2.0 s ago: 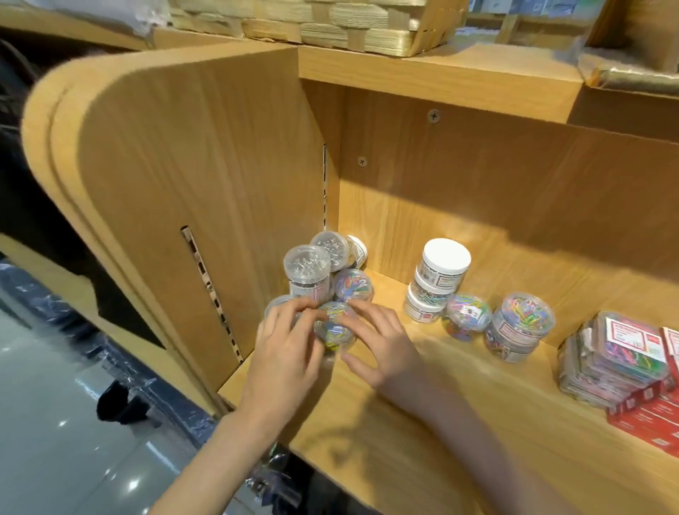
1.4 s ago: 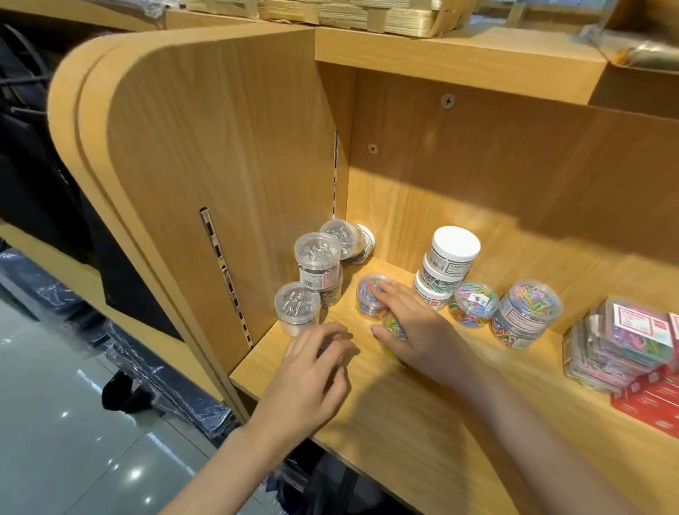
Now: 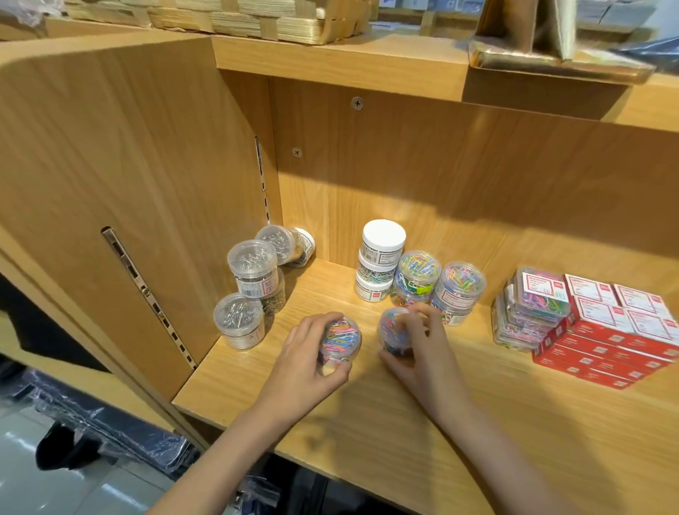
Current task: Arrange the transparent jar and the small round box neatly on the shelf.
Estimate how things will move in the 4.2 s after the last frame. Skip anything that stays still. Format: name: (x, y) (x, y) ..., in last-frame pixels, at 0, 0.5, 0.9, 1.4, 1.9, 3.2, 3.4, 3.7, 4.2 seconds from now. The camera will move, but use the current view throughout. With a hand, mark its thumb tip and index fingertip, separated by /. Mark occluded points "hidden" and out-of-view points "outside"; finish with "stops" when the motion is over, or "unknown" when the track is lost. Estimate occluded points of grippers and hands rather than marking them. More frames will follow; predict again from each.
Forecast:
clear jar of colored paper clips: (396, 330) (480, 268) (465, 266) (471, 265) (471, 265) (474, 266) (477, 266) (495, 270) (495, 271)
clear jar of colored paper clips: (338, 341) (416, 287) (434, 252) (440, 256) stops
white-lidded jar of clips: (382, 242) (382, 242) (380, 236) (385, 240) (378, 240) (387, 242) (392, 244) (410, 246) (408, 247)
white-lidded jar of clips: (377, 267) (377, 267) (383, 266) (390, 265) (375, 267) (383, 272) (387, 273) (403, 275) (400, 276)
white-lidded jar of clips: (372, 287) (377, 286) (381, 286) (387, 285) (370, 288) (381, 289) (384, 290) (399, 294) (396, 296)
left hand: (349, 363)/(346, 315) (424, 309)/(414, 266) (434, 273)/(416, 243) (394, 286)/(390, 234) (259, 333)/(238, 285) (390, 287)/(360, 238) (393, 287)/(366, 236) (410, 292)/(383, 239) (397, 302)/(373, 253)
right hand: (381, 354)/(394, 325) (456, 282)/(484, 260) (465, 308)/(475, 259) (455, 309)/(462, 273) (291, 308)/(280, 247) (459, 322)/(471, 275) (463, 325)/(467, 274) (483, 326)/(487, 288) (517, 334)/(531, 289)

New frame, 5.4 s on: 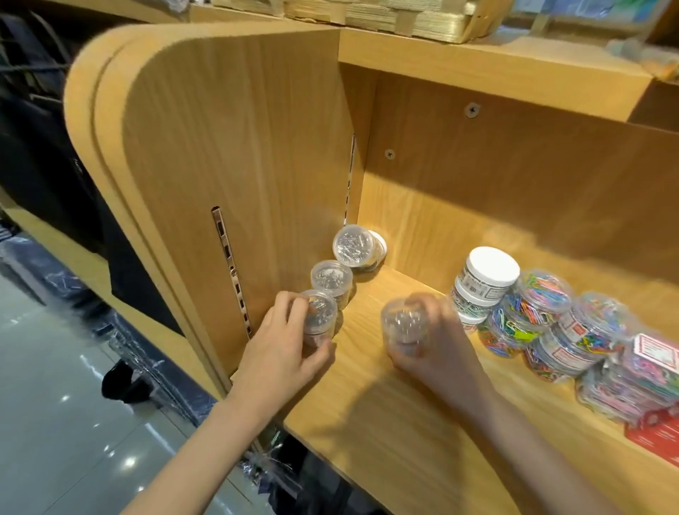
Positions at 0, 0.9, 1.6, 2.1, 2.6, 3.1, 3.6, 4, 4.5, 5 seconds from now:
clear jar of silver pins: (317, 316) (318, 320) (339, 313) (323, 317) (366, 299) (337, 316) (337, 316) (337, 316) (337, 316) (350, 309)
clear jar of silver pins: (405, 325) (430, 360) stops
clear jar of silver clips: (354, 246) (414, 282) (438, 324) (438, 324) (438, 324) (445, 328) (445, 330) (448, 326) (448, 326) (442, 321)
white-lidded jar with pink sticker: (375, 251) (375, 251) (375, 251) (366, 268) (485, 248) (566, 281) (581, 277) (550, 266) (506, 252) (506, 252)
left hand: (331, 337)/(313, 315) (326, 340)/(311, 320) (359, 324)/(339, 288) (341, 324)/(345, 285) (397, 301)/(390, 261) (469, 358)/(469, 302) (461, 377)/(471, 305) (472, 340)/(463, 266) (476, 294)/(483, 253) (365, 310)/(357, 266)
right hand: (389, 339)/(406, 299) (393, 276)/(419, 262) (390, 270)/(392, 252) (374, 274)/(375, 261) (491, 263)/(506, 225) (560, 318)/(588, 280) (557, 294)/(605, 274) (532, 286)/(579, 260) (504, 271)/(520, 245) (429, 376)/(437, 312)

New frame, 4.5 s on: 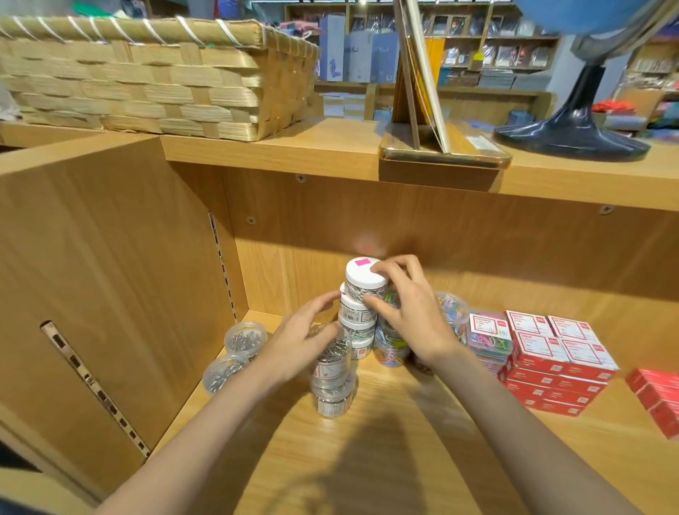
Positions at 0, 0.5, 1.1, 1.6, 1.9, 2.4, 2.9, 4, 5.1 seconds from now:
clear jar of silver pins: (223, 377) (236, 374) (231, 349) (238, 323) (249, 314) (246, 294) stops
clear jar of silver pins: (333, 395) (332, 394) (311, 355) (305, 352) (292, 345) (295, 342) (287, 325) stops
clear jar of silver pins: (246, 342) (246, 342) (246, 342) (250, 352) (257, 345) (259, 342) (253, 321) stops
clear jar of silver clips: (331, 358) (326, 355) (307, 323) (300, 317) (290, 311) (293, 308) (284, 293) stops
white-lidded jar with pink sticker: (365, 279) (365, 280) (365, 280) (365, 280) (365, 280) (365, 280) (365, 280) (365, 280) (312, 323)
white-lidded jar of clips: (356, 306) (356, 306) (356, 306) (356, 306) (356, 306) (356, 306) (356, 306) (356, 306) (308, 350)
left hand: (345, 323)/(346, 286) (258, 368)/(243, 328) (260, 362)/(217, 310) (259, 360)/(222, 312) (257, 345)/(227, 304) (265, 379)/(248, 335) (268, 356)/(247, 314) (369, 339)/(333, 302) (324, 362)/(295, 334)
right hand: (364, 296)/(370, 272) (327, 411)/(315, 349) (312, 368)/(294, 316) (306, 360)/(296, 306) (299, 349)/(281, 301) (315, 371)/(301, 324) (295, 364)/(285, 317) (434, 370)/(438, 326) (319, 341)/(327, 314)

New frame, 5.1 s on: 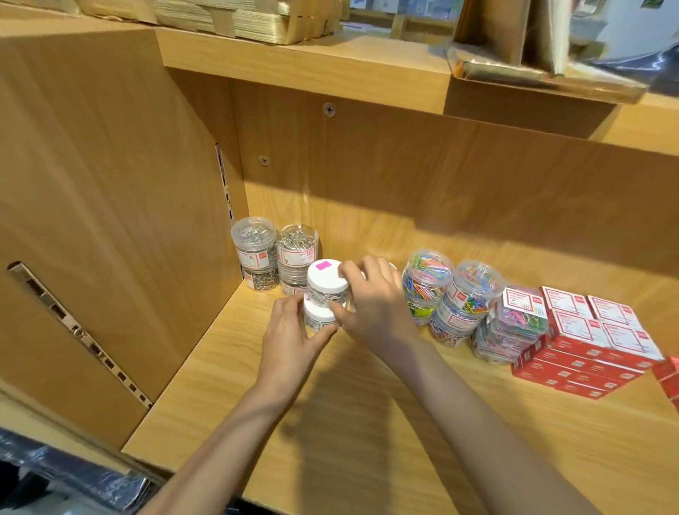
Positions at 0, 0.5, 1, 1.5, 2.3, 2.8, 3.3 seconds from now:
white-lidded jar with pink sticker: (328, 282) (334, 276) (335, 272) stops
white-lidded jar of clips: (320, 311) (332, 303) (336, 297) stops
left hand: (337, 324)/(307, 293) (336, 310)/(320, 297) (333, 301)/(319, 292) (354, 350)/(362, 307) (376, 368)/(390, 318) (442, 395)/(453, 364) (508, 387)/(515, 329)
right hand: (334, 302)/(345, 275) (350, 307)/(351, 271) (362, 300)/(354, 269) (418, 358)/(412, 319) (442, 400)/(444, 350) (484, 386)/(515, 337) (634, 372)/outside

